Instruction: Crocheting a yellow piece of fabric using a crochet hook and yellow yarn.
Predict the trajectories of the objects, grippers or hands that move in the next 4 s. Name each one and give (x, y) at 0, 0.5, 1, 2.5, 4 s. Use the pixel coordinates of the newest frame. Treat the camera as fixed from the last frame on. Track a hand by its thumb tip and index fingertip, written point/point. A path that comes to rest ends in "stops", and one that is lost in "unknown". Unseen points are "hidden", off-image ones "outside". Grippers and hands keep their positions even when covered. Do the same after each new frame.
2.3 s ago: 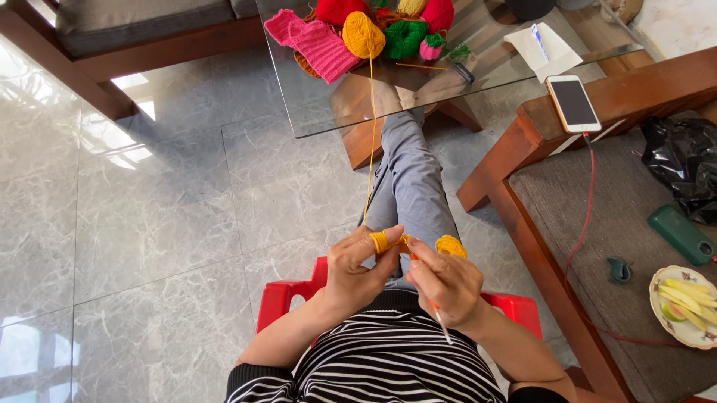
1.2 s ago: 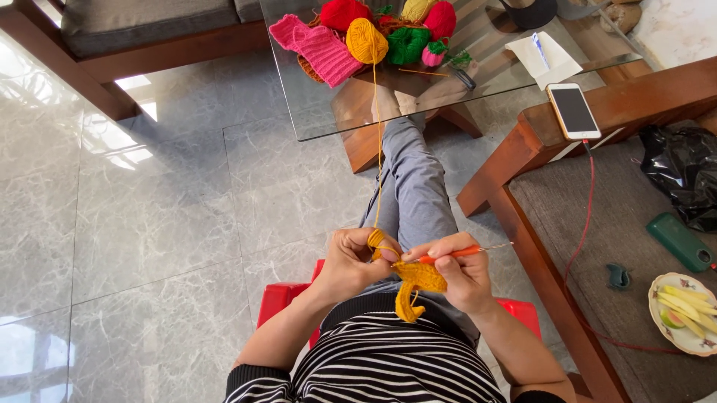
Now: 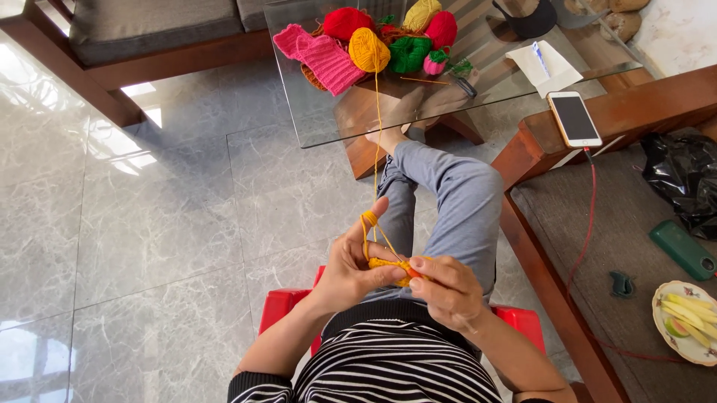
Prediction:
orange-handled crochet hook: (419, 275) (420, 277) (450, 289) (458, 300) (421, 279)
yellow crocheted fabric piece: (394, 271) (402, 264) (407, 275) (409, 284) (405, 262)
left hand: (400, 273)/(385, 201) (409, 274)/(382, 204) (405, 281)/(394, 208) (399, 274)/(412, 243) (412, 270)/(392, 210)
right hand: (416, 284)/(414, 285) (417, 281)/(405, 283) (433, 290)/(425, 280) (442, 298)/(434, 293) (413, 283)/(404, 283)

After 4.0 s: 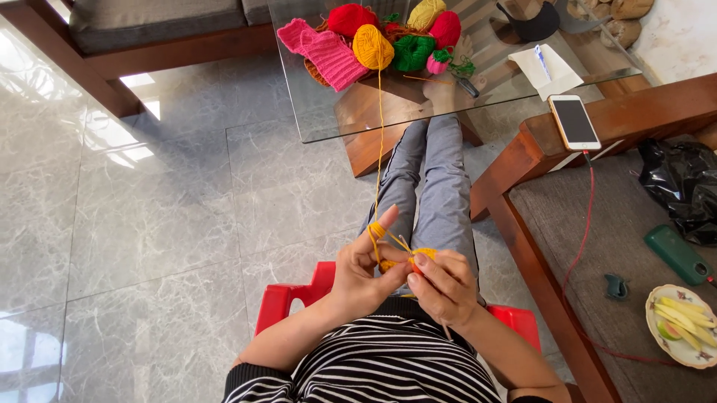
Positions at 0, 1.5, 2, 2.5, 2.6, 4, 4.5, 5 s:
orange-handled crochet hook: (423, 278) (471, 295) (459, 254) (474, 259) (468, 262) (476, 266) (430, 280) (456, 296)
yellow crocheted fabric piece: (408, 261) (381, 307) (423, 279) (442, 295) (435, 295) (426, 282) (422, 259) (411, 268)
left hand: (414, 269)/(396, 209) (389, 292)/(406, 271) (417, 280)/(418, 248) (371, 266)/(369, 281) (376, 266)/(405, 238) (415, 279)/(415, 232) (410, 265)/(402, 222) (401, 260)/(403, 228)
right hand: (415, 282)/(406, 282) (461, 301)/(451, 296) (456, 255)/(446, 252) (471, 259)/(461, 261) (462, 263)/(452, 264) (475, 266)/(468, 264) (418, 271)/(415, 271) (443, 294)/(443, 284)

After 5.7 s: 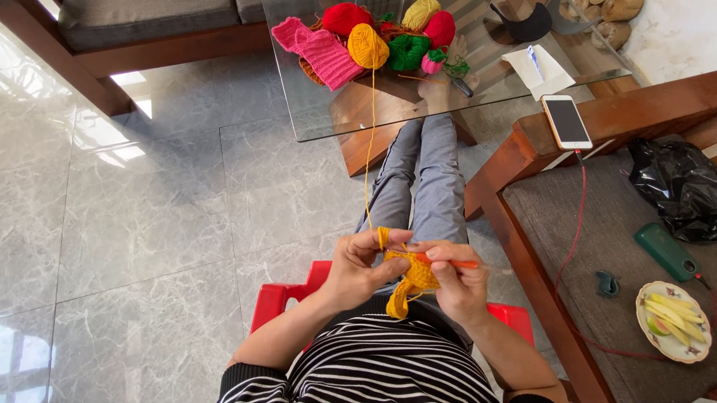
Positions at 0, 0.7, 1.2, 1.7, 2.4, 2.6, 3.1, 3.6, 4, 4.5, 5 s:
orange-handled crochet hook: (448, 262) (455, 266) (428, 277) (460, 288) (470, 276) (460, 297) (468, 283) (469, 276) (468, 276) (466, 260) (462, 252)
yellow crocheted fabric piece: (412, 275) (427, 290) (410, 263) (402, 269) (402, 281) (400, 273) (395, 287) (399, 271) (401, 270) (405, 272) (428, 277)
left hand: (414, 266)/(410, 236) (422, 299)/(403, 209) (407, 272)/(397, 215) (399, 262)/(398, 222) (401, 270)/(406, 245) (399, 264)/(402, 239) (397, 269)/(404, 246) (397, 261)/(400, 245) (400, 264)/(402, 245) (410, 267)/(407, 243) (410, 270)/(410, 249)
right hand: (439, 261)/(433, 256) (450, 268)/(442, 265) (419, 271)/(418, 276) (449, 287)/(442, 280) (466, 279)/(456, 271) (445, 294)/(437, 287) (458, 283)/(453, 282) (461, 276)/(450, 271) (456, 274)/(448, 270) (468, 262)/(460, 258) (459, 253)/(451, 251)

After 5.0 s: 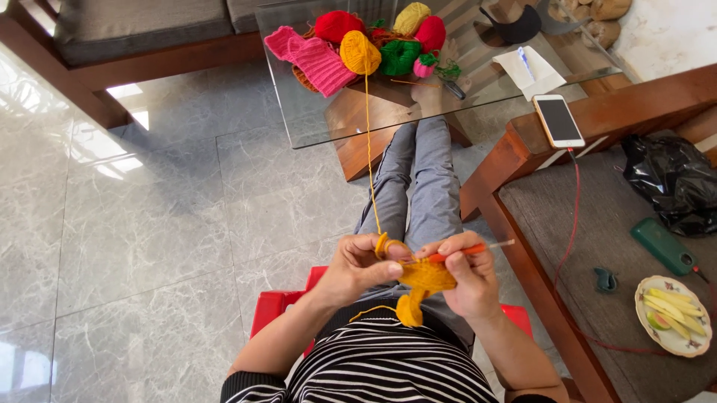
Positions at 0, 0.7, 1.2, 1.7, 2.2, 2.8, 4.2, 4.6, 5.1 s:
orange-handled crochet hook: (456, 253) (446, 265) (433, 289) (444, 281) (455, 298) (461, 289) (454, 250) (432, 283) (457, 254)
yellow crocheted fabric piece: (423, 280) (427, 292) (403, 276) (405, 275) (405, 280) (389, 297) (419, 272) (418, 265) (418, 281)
left hand: (405, 273)/(405, 252) (419, 311)/(376, 199) (406, 267)/(363, 201) (397, 270)/(373, 195) (395, 271)/(390, 212) (396, 300)/(413, 242) (412, 271)/(404, 252) (411, 274)/(410, 230) (407, 278)/(407, 247)
right hand: (454, 255)/(446, 253) (440, 267)/(432, 264) (418, 286)/(414, 277) (434, 281)/(430, 279) (447, 296)/(440, 291) (454, 291)/(443, 289) (449, 248)/(443, 246) (419, 285)/(420, 281) (464, 252)/(456, 252)

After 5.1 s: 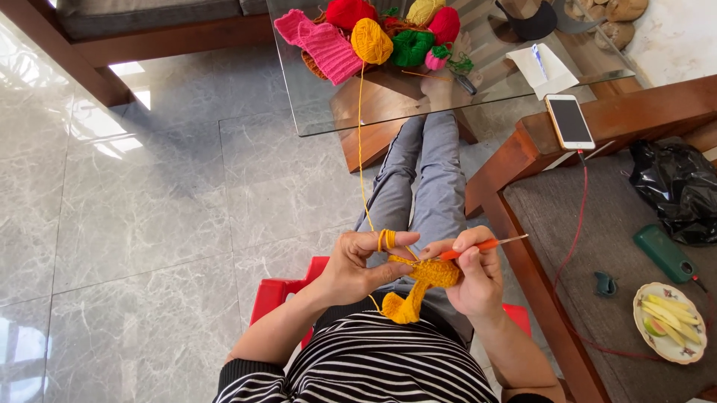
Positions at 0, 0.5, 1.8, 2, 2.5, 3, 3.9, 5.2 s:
orange-handled crochet hook: (467, 251) (470, 266) (466, 264) (447, 267) (477, 267) (471, 273) (461, 280) (471, 272)
yellow crocheted fabric piece: (427, 276) (428, 273) (425, 280) (415, 271) (438, 293) (431, 292) (416, 277) (422, 284)
left hand: (416, 273)/(418, 241) (416, 267)/(417, 242) (411, 271)/(411, 231) (417, 268)/(413, 226) (395, 253)/(399, 198) (371, 279)/(403, 225) (406, 268)/(393, 193) (402, 261)/(410, 237)
right hand: (475, 249)/(465, 248) (463, 265)/(455, 262) (460, 264)/(455, 264) (431, 267)/(428, 262) (473, 270)/(469, 270) (462, 277)/(457, 275) (449, 281)/(442, 273) (462, 273)/(457, 265)

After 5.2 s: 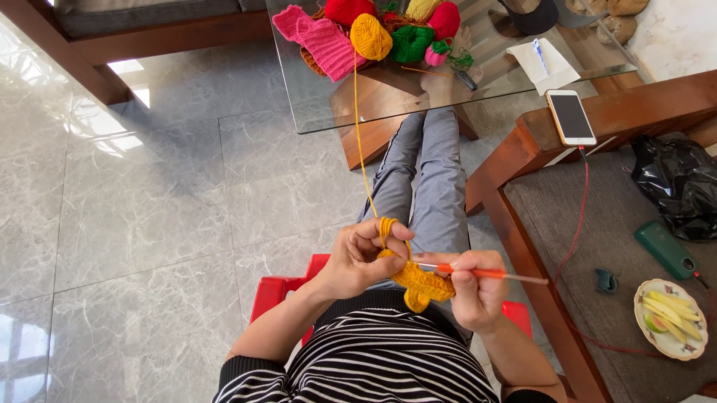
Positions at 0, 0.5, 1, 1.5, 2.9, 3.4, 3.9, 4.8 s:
orange-handled crochet hook: (470, 271) (444, 263) (425, 269) (460, 289) (464, 258) (466, 252) (469, 253) (454, 287)
yellow crocheted fabric piece: (421, 283) (413, 268) (399, 266) (401, 264) (424, 268) (424, 271) (424, 273) (412, 268)
left hand: (402, 260)/(409, 236) (422, 264)/(402, 200) (413, 267)/(400, 203) (403, 259)/(399, 202) (414, 272)/(411, 222) (414, 271)/(413, 229) (412, 266)/(411, 240) (406, 258)/(400, 209)
right hand: (461, 272)/(457, 264) (434, 263)/(431, 260) (418, 278)/(410, 272) (450, 285)/(446, 282) (457, 259)/(447, 253) (467, 252)/(460, 250) (473, 252)/(464, 251) (438, 289)/(439, 276)

